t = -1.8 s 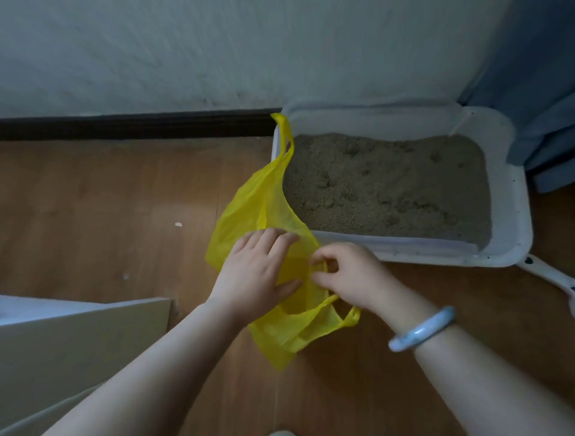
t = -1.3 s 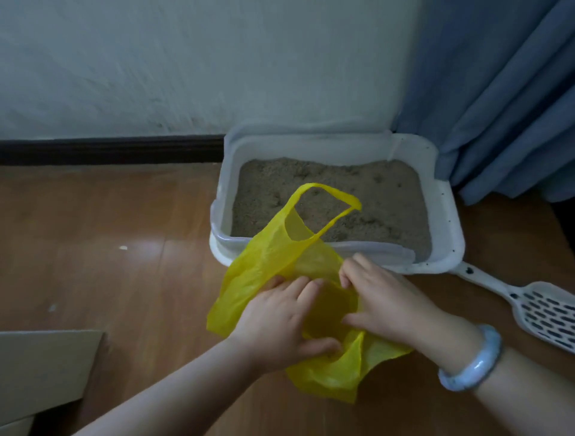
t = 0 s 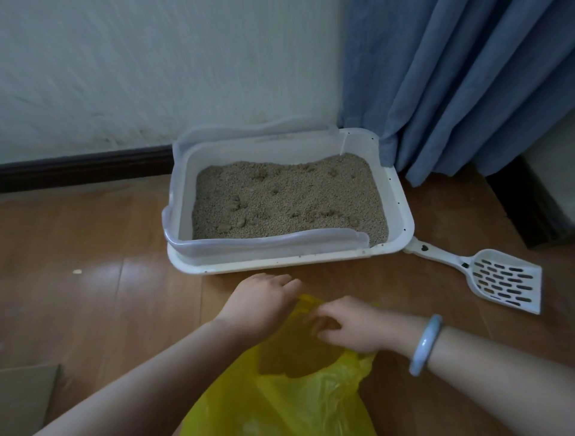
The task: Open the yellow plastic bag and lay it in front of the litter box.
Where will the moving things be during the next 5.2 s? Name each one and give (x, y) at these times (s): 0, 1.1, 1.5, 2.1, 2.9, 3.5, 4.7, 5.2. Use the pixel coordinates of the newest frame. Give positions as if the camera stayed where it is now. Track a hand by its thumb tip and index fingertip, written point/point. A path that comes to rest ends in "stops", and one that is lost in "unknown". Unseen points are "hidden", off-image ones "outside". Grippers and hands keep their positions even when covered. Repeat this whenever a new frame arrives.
yellow plastic bag: (287, 382) (341, 338) (342, 334) (359, 323) (335, 331) stops
left hand: (295, 302)/(293, 300) (323, 337)/(340, 313) (314, 337)/(306, 346) (352, 341)/(330, 342) (308, 354)/(315, 332) (311, 331)/(306, 294) (317, 379)/(299, 303) (318, 366)/(315, 296)
right hand: (317, 333)/(299, 319) (345, 324)/(354, 255) (354, 329)/(349, 290) (355, 340)/(367, 301) (343, 350)/(333, 318) (348, 356)/(334, 307) (358, 376)/(342, 294) (360, 369)/(354, 293)

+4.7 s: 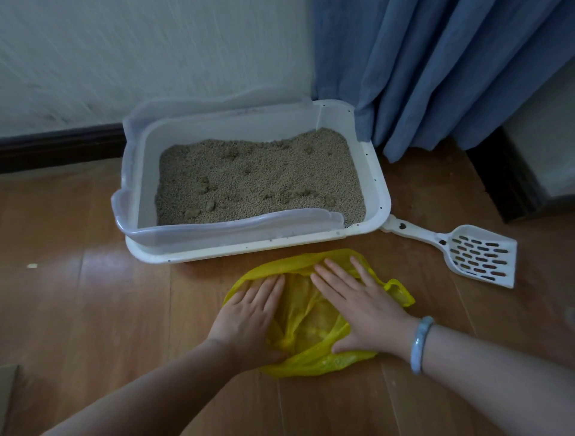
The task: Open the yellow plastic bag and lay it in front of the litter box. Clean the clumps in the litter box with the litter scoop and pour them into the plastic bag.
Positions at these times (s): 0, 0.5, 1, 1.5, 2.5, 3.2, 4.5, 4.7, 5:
yellow plastic bag: (310, 315) (313, 313) (312, 312) (313, 296) stops
white slotted litter scoop: (458, 248) (458, 248) (458, 248) (458, 248) (455, 256) (298, 208) (251, 172) (257, 175) (258, 178)
left hand: (292, 364)/(275, 288) (292, 352)/(289, 281) (313, 340)/(298, 275) (366, 228)/(363, 198) (377, 230)/(360, 206) (315, 176)/(315, 175) (177, 173)/(157, 146) (182, 175)/(140, 130) (184, 178)/(145, 135)
right hand: (335, 358)/(318, 277) (336, 351)/(331, 276) (326, 332)/(322, 280) (388, 247)/(396, 214) (432, 221)/(437, 185) (308, 126)/(341, 101) (263, 159)/(272, 150) (264, 154)/(270, 148) (271, 152)/(273, 148)

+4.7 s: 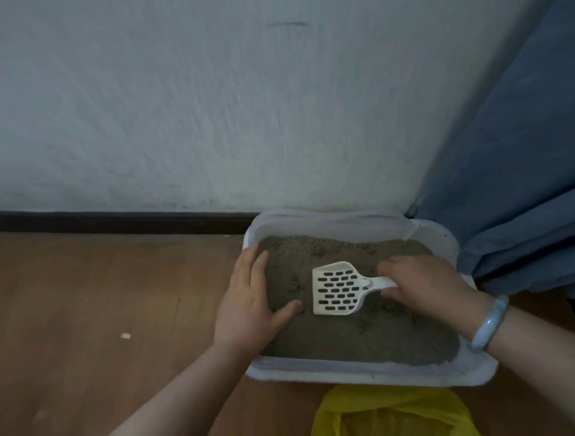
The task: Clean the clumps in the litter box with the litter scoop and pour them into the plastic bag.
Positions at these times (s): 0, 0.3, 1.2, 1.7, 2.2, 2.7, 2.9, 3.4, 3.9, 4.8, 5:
white slotted litter scoop: (351, 288) (348, 286) (316, 289) (329, 296) (350, 287) (359, 262) (338, 259) (304, 261) (333, 288) (311, 306) (317, 296)
left hand: (300, 299)/(265, 247) (302, 304)/(266, 250) (299, 301)/(262, 249) (294, 293)/(260, 250) (294, 293)/(259, 249) (294, 293)/(259, 249) (295, 296)/(260, 249) (286, 293)/(259, 248) (272, 299)/(255, 250) (266, 294)/(257, 249) (275, 294)/(258, 248)
right hand: (373, 284)/(377, 275) (374, 275)/(374, 270) (335, 303)/(331, 295) (360, 306)/(357, 296) (381, 302)/(379, 295) (381, 261)/(387, 255) (353, 261)/(357, 254) (323, 273)/(321, 265) (356, 273)/(354, 270) (333, 314)/(327, 303) (347, 308)/(340, 297)

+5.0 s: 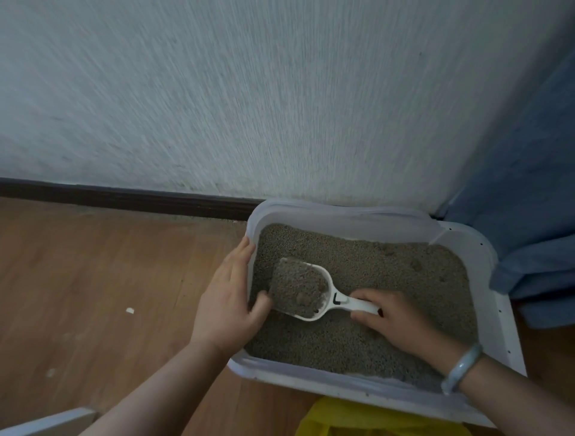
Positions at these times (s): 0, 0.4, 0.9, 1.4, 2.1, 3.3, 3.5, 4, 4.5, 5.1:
white slotted litter scoop: (320, 296) (336, 280) (356, 289) (368, 306) (394, 338) outside outside outside outside (408, 435)
left hand: (266, 290)/(255, 238) (281, 291)/(255, 239) (285, 293)/(253, 238) (279, 287)/(249, 240) (315, 366)/(292, 319) (343, 420)/(325, 368) (355, 433)/(332, 368) (352, 415)/(331, 369) (355, 401)/(330, 373) (344, 370)/(326, 358)
right hand: (350, 313)/(345, 300) (360, 301)/(354, 289) (385, 316)/(383, 307) (406, 330)/(400, 317) (440, 371)/(428, 359) outside outside outside outside outside/(467, 433)

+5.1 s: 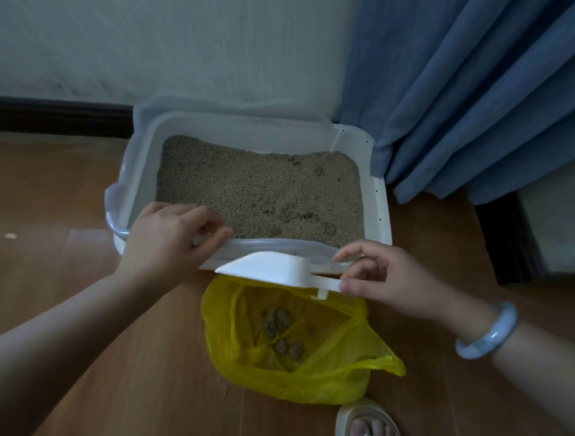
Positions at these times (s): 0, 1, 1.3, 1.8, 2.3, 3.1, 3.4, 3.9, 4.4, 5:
white slotted litter scoop: (286, 272) (257, 169) (223, 163) (246, 166) (220, 190) (262, 207) (290, 216) (319, 214) (297, 177) (264, 174)
left hand: (230, 229)/(219, 230) (243, 188)/(235, 195) (239, 178)/(231, 191) (217, 182)/(218, 171) (171, 197)/(192, 178) (247, 192)/(259, 185) (275, 202)/(287, 192) (294, 212)/(305, 204) (262, 186)/(274, 172) (232, 183)/(241, 180)
right hand: (340, 288)/(333, 263) (265, 195)/(264, 188) (229, 211)/(230, 189) (271, 239)/(259, 208) (329, 243)/(326, 216) (327, 238)/(332, 206) (328, 234)/(337, 192) (333, 225)/(355, 175) (334, 223)/(355, 177) (333, 228)/(351, 181)

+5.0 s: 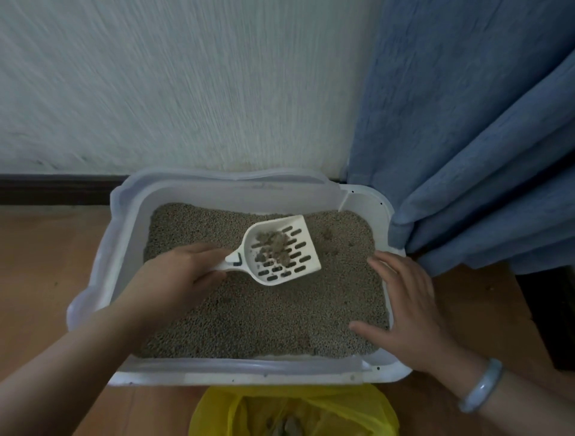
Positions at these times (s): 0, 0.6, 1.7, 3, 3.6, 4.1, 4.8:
white slotted litter scoop: (263, 254) (234, 233) (287, 231) (320, 240) (315, 239) (289, 248) (275, 267)
left hand: (225, 273)/(236, 260) (205, 228)/(212, 229) (272, 221)/(282, 214) (300, 242)/(310, 224) (281, 247)/(292, 229) (255, 263)/(267, 233) (235, 280)/(251, 259)
right hand: (348, 319)/(366, 256) (348, 316)/(363, 259) (356, 305)/(358, 272) (355, 299)/(374, 250) (357, 298)/(373, 251) (356, 304)/(372, 252) (356, 303)/(371, 253)

